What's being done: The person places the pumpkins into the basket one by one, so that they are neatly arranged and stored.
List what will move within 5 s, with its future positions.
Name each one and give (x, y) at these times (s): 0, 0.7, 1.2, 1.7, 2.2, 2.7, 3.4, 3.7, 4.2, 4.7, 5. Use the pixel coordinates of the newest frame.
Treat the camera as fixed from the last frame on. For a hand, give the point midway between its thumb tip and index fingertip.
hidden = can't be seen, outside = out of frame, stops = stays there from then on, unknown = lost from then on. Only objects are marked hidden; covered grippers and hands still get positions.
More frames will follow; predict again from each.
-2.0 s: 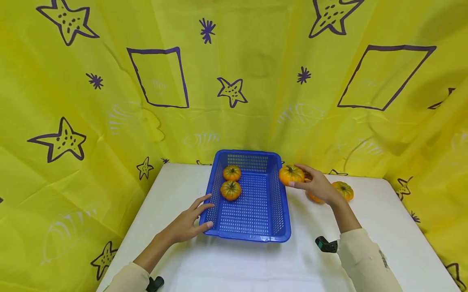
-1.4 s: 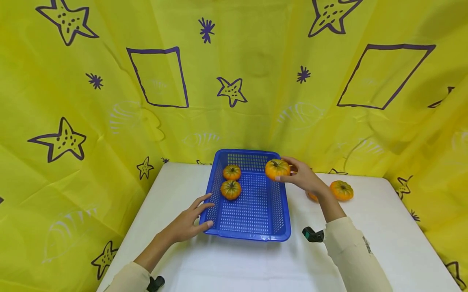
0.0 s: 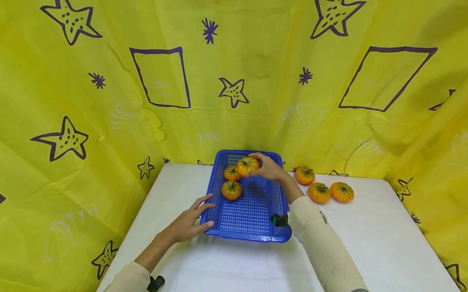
small orange pumpkin: (247, 167) (246, 172) (244, 174) (243, 176) (243, 178) (244, 178) (245, 181) (244, 184) (242, 187) (241, 188) (238, 189)
small orange pumpkin: (232, 191) (232, 191) (232, 191) (232, 191) (229, 193) (230, 192) (230, 194) (229, 198) (229, 202) (228, 204) (228, 206)
right hand: (251, 165) (250, 170) (249, 172) (247, 174) (247, 177) (249, 176) (250, 180) (248, 183) (246, 187) stops

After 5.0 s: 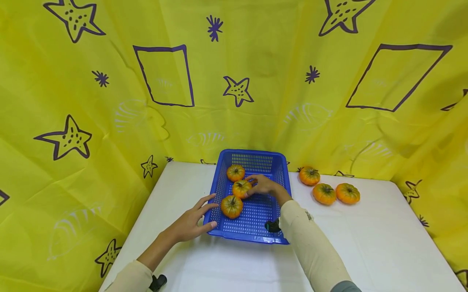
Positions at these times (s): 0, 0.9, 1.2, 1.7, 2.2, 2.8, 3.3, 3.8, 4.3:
right hand: (249, 188) (244, 189) (243, 189) (242, 189) (240, 190) (240, 190) (244, 187) (252, 176) (274, 169)

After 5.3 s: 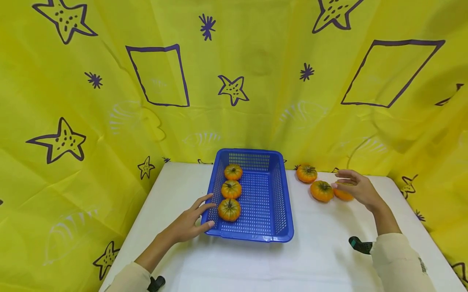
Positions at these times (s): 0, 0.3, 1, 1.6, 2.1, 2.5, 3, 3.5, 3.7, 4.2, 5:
small orange pumpkin: (344, 191) (344, 191) (344, 191) (344, 191) (344, 191) (346, 193) (350, 194) (348, 187) (344, 183) (332, 176) (308, 169)
right hand: (340, 179) (349, 184) (355, 192) (353, 192) (353, 193) (355, 195) (359, 196) (356, 188) (352, 184) (341, 176) (317, 168)

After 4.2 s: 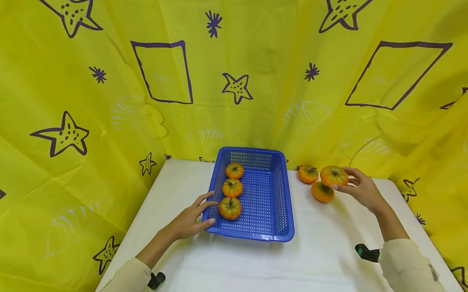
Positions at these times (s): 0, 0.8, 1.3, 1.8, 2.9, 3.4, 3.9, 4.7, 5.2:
small orange pumpkin: (334, 177) (311, 169) (299, 163) (282, 162) (258, 164) (254, 169) (255, 172) stops
right hand: (343, 177) (319, 168) (305, 162) (288, 162) (264, 164) (259, 168) (259, 172) stops

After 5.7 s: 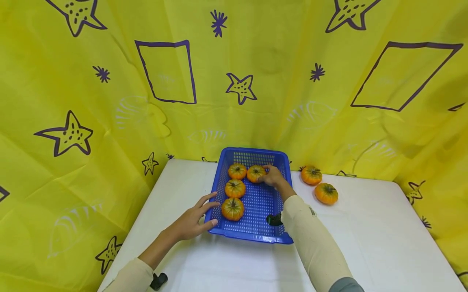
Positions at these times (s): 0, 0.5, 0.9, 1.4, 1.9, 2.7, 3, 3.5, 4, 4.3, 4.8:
right hand: (264, 174) (264, 169) (266, 166) (278, 160) (300, 166) (332, 183) (338, 183) (338, 186) (333, 191) unknown

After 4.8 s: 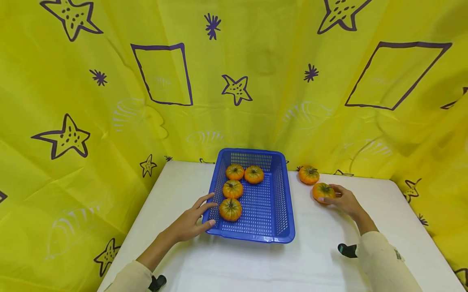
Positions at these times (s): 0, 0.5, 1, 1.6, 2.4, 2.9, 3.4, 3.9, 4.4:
small orange pumpkin: (324, 193) (323, 194) (323, 189) (316, 181) (298, 166) (285, 165) (271, 169) (262, 174) (258, 181)
right hand: (329, 193) (328, 193) (328, 187) (323, 180) (305, 165) (290, 164) (275, 168) (265, 173) (262, 179)

